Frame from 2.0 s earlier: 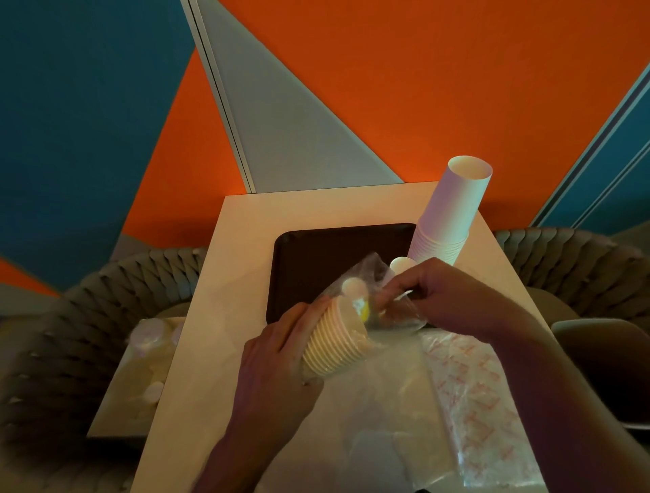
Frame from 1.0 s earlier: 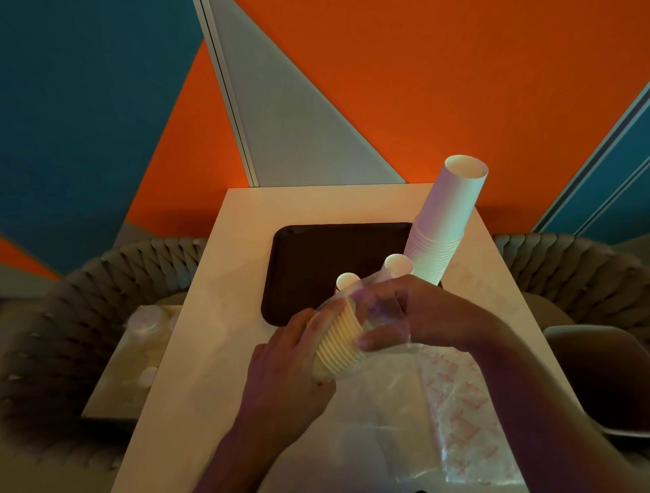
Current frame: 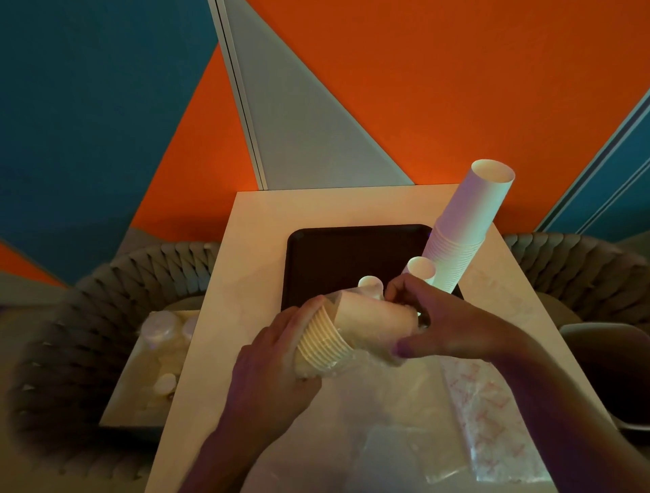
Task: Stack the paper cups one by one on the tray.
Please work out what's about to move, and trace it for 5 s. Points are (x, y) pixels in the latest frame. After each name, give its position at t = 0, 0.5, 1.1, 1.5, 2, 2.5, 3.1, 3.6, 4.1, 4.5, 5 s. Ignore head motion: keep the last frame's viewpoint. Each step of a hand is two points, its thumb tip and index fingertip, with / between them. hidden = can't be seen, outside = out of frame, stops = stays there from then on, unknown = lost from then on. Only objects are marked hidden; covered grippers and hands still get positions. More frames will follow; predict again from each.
clear plastic cup sleeve: (348, 332) (315, 316) (314, 318) (311, 318) (309, 313) (317, 310) (320, 325) (312, 320) (317, 332) (308, 311) (318, 317)
stack of white paper cups: (320, 344) (298, 333) (288, 342) (284, 342) (281, 336) (298, 334) (296, 334) (285, 337) (295, 343) (284, 331) (290, 338)
white paper cup: (374, 323) (364, 334) (420, 259) (411, 267) (404, 274) (367, 266) stops
white paper cup: hidden hidden hidden hidden hidden hidden hidden (310, 297) (336, 320) (369, 301) (422, 252)
left hand: (326, 375)/(320, 300) (312, 366)/(290, 293) (301, 379)/(278, 303) (297, 378)/(277, 305) (300, 379)/(277, 315) (309, 373)/(291, 306) (321, 367)/(297, 302) (305, 372)/(283, 299) (318, 382)/(297, 310) (310, 368)/(277, 297) (316, 376)/(285, 307)
right hand: (390, 355)/(384, 306) (366, 351)/(362, 301) (412, 257)/(444, 246) (411, 255)/(433, 256) (409, 271)/(422, 266) (346, 303)/(334, 301) (310, 345)/(317, 337) (345, 319)/(348, 274) (337, 357)/(330, 303) (355, 320)/(371, 276) (411, 261)/(438, 229)

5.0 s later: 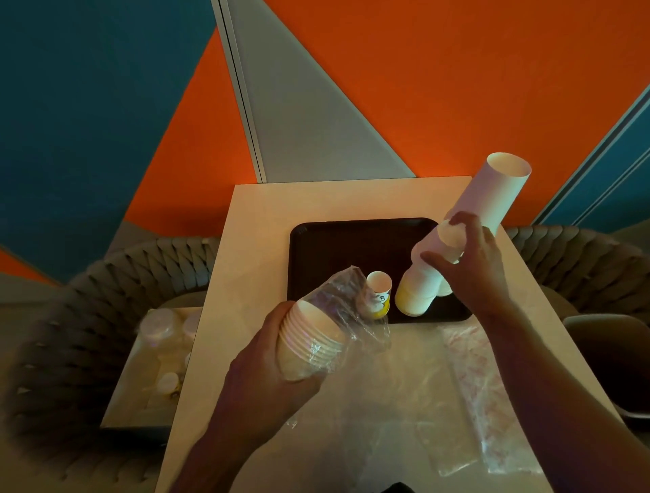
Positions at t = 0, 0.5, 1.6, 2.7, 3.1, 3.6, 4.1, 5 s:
clear plastic cup sleeve: (337, 317) (334, 315) (344, 332) (334, 315) (327, 308) (323, 306) (323, 306) (338, 308)
stack of white paper cups: (309, 340) (306, 339) (313, 345) (310, 333) (301, 335) (298, 333) (298, 332) (312, 334)
white paper cup: (439, 248) (428, 269) (424, 275) (424, 275) (424, 275) (424, 275) hidden hidden
white paper cup: hidden hidden hidden (375, 317) (441, 264) (443, 245) (435, 256) (431, 260)
left hand: (336, 377)/(303, 307) (334, 377)/(296, 306) (347, 381)/(313, 312) (346, 365)/(301, 298) (334, 367)/(292, 305) (327, 366)/(287, 305) (326, 364)/(286, 303) (342, 369)/(302, 306)
right hand: (424, 256)/(452, 224) (430, 273)/(434, 257) (328, 359)/(338, 346) (345, 339)/(357, 284) (422, 272)/(444, 235) (436, 258)/(447, 219) (435, 261)/(431, 245) (396, 285)/(386, 281)

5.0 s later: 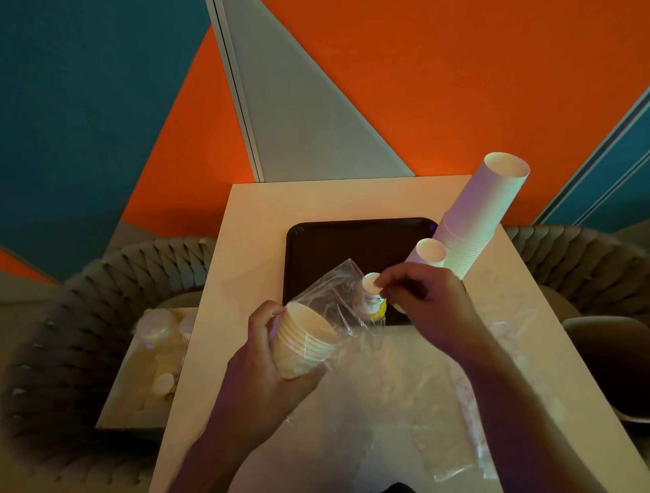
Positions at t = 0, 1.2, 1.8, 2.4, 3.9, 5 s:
clear plastic cup sleeve: (329, 313) (335, 324) (326, 348) (323, 326) (326, 322) (329, 337)
stack of white paper cups: (302, 340) (302, 353) (300, 356) (296, 343) stops
white paper cup: hidden (324, 322) (347, 337) (370, 324) (422, 261) (419, 260)
left hand: (333, 375)/(291, 311) (332, 383)/(296, 308) (338, 382)/(313, 318) (334, 377)/(301, 311) (328, 378)/(292, 315) (345, 381)/(301, 308)
right hand: (389, 289)/(378, 285) (342, 339)/(343, 294) (350, 367)/(337, 308) (352, 343)/(361, 284) (429, 288)/(429, 248) (314, 362)/(316, 351)

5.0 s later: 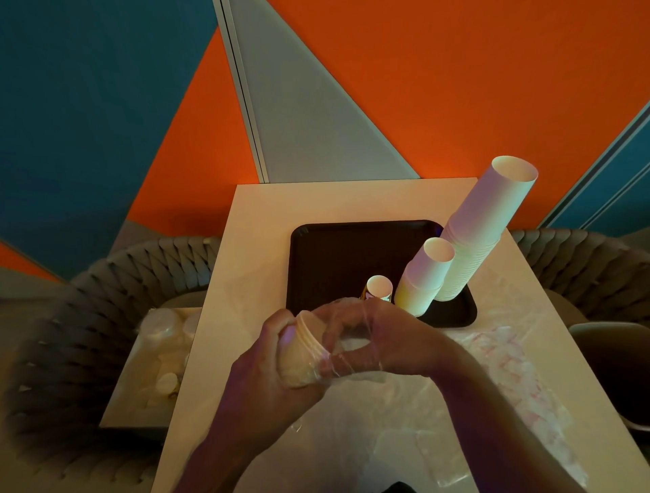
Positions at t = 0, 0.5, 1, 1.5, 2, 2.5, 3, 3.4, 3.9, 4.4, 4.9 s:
clear plastic cup sleeve: (335, 341) (334, 331) (323, 336) (324, 327) (324, 319) (323, 319) (326, 320) (336, 324) (340, 337) (336, 342) (329, 355)
stack of white paper cups: (303, 351) (298, 356) (293, 350) (299, 345) (294, 342) (293, 342) (294, 343) (306, 346) (313, 349) (324, 345) (327, 352)
white paper cup: hidden (322, 323) (348, 326) (373, 327) (439, 264) (457, 234) (431, 258) stops
left hand: (350, 386)/(307, 312) (337, 384)/(298, 315) (335, 378)/(293, 307) (336, 374)/(298, 309) (327, 367)/(295, 312) (327, 368)/(295, 313) (331, 371)/(297, 311) (335, 374)/(309, 325) (341, 383)/(317, 330) (336, 386)/(312, 338) (337, 392)/(317, 342)
right hand: (320, 366)/(322, 354) (336, 347)/(349, 328) (350, 364)/(335, 304) (352, 357)/(355, 298) (414, 277)/(440, 232) (446, 243)/(483, 210) (431, 265)/(439, 251) (390, 299)/(379, 298) (328, 335)/(326, 339) (348, 324)/(342, 309) (355, 356)/(337, 316)

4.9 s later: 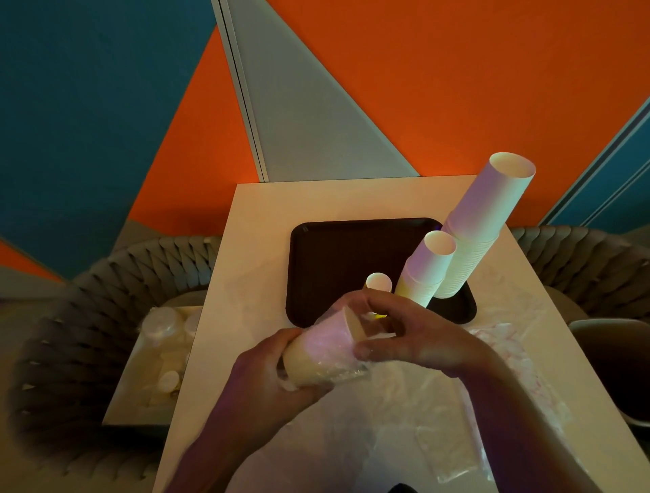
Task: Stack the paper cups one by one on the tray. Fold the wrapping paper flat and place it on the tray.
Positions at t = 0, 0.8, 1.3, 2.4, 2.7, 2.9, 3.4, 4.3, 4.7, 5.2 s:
clear plastic cup sleeve: (327, 351) (327, 373) (325, 332) (263, 295) (267, 291) (281, 310) (292, 321) (303, 329) (336, 327) (411, 336)
stack of white paper cups: (325, 348) (353, 365) (449, 237) (433, 255) stops
left hand: (335, 387)/(315, 338) (350, 399)/(338, 347) (311, 358)/(314, 339) (276, 311)/(275, 291) (282, 313)/(262, 293) (251, 321)/(212, 290) (232, 330)/(238, 333) (245, 322)/(249, 297) (275, 344)/(277, 282) (357, 365)/(356, 347)
right hand: (353, 351)/(335, 312) (366, 406)/(340, 339) (419, 259)/(467, 204) (324, 330)/(312, 346) (309, 318)/(307, 314) (323, 319)/(334, 300) (354, 297)/(380, 279) (366, 337)/(365, 300) (408, 394)/(403, 289) (497, 404)/(494, 281)

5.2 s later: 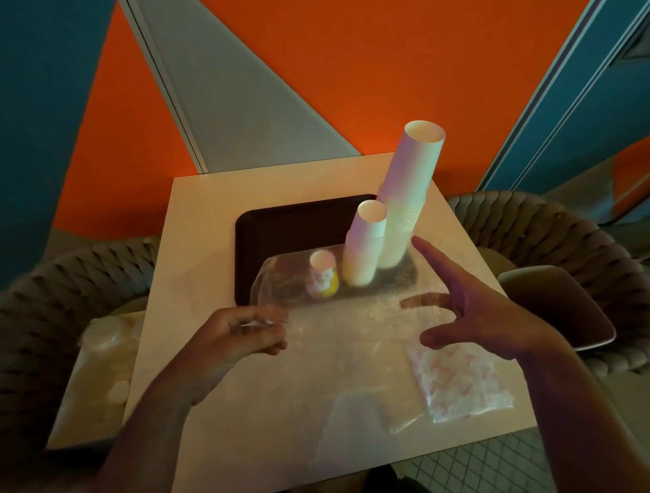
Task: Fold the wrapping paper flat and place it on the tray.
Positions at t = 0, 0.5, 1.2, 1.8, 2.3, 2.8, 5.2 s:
clear plastic cup sleeve: (340, 300) (406, 298) (435, 314) (452, 299) (454, 333) (450, 338) (448, 346)
left hand: (284, 332)/(292, 319) (337, 314)/(310, 258) (382, 357)/(381, 285) (422, 339)/(384, 270) (427, 330)/(418, 300) (420, 334)/(415, 303) (437, 317)/(440, 292)
right hand: (420, 348)/(412, 239) (494, 348)/(471, 237) (526, 373)/(501, 261) (478, 310)/(457, 301) (472, 329)/(461, 327) (473, 326)/(476, 303) (433, 379)/(434, 344)

